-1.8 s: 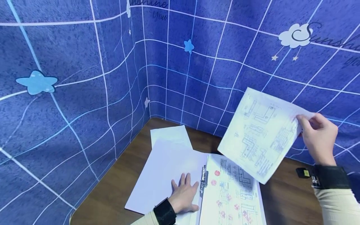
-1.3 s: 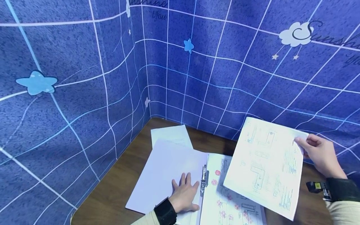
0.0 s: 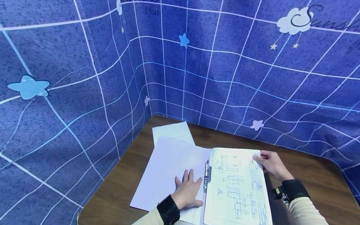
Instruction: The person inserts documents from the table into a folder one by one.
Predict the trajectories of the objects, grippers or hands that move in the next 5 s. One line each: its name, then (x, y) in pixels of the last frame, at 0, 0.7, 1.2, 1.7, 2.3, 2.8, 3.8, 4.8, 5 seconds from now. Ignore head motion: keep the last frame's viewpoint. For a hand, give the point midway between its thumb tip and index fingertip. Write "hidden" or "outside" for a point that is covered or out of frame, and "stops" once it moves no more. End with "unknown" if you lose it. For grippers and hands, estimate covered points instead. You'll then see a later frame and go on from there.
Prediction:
right hand: (249, 157) (248, 157) (249, 168) (232, 195) (227, 203) (228, 204) stops

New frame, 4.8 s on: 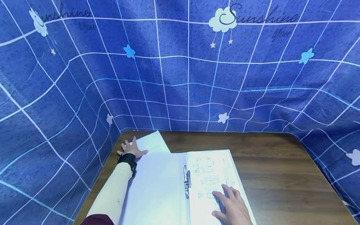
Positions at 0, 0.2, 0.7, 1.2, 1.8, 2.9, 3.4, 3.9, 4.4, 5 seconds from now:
white sheet with printed text: (151, 150) (151, 150) (151, 150) (151, 150) (149, 150) (146, 147) (137, 134) (145, 122) (172, 137) (195, 160)
left hand: (137, 144) (136, 145) (137, 144) (133, 142) (127, 143) (124, 138) (121, 118) (127, 109) (147, 119) (165, 139)
right hand: (209, 203) (209, 203) (209, 203) (209, 204) (209, 204) (209, 204) (209, 203) (209, 203) (209, 202) (225, 171)

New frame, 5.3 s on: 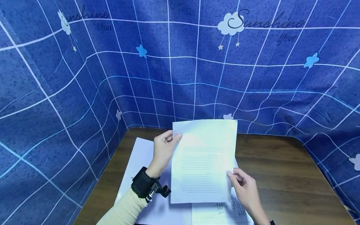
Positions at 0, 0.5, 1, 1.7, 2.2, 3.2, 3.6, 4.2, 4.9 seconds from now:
white sheet with printed text: (202, 162) (206, 166) (220, 167) (223, 174) (222, 179) (217, 181) stops
left hand: (178, 134) (180, 138) (183, 160) (183, 191) stops
right hand: (224, 172) (226, 175) (238, 175) (240, 181) (240, 184) (234, 184) (234, 184) (224, 183) (212, 196)

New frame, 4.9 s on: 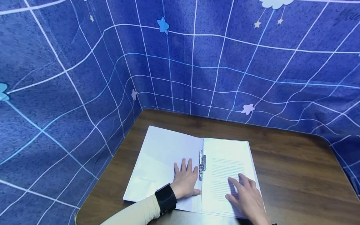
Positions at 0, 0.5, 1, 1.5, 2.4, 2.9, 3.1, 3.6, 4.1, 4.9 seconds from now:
left hand: (195, 179) (194, 158) (199, 152) (200, 154) (198, 169) (199, 174) stops

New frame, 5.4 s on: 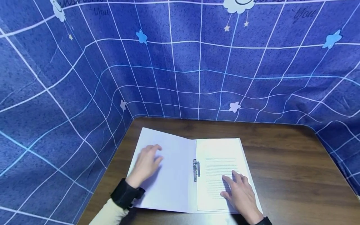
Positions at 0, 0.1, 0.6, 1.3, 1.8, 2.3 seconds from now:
pale lavender folder with metal clip: (193, 174) (193, 174) (193, 174) (195, 173) (221, 169) (225, 171)
left hand: (159, 154) (149, 153) (140, 151) (165, 137) (211, 159) (217, 167)
right hand: (219, 185) (219, 185) (219, 186) (218, 186) (225, 190) unknown

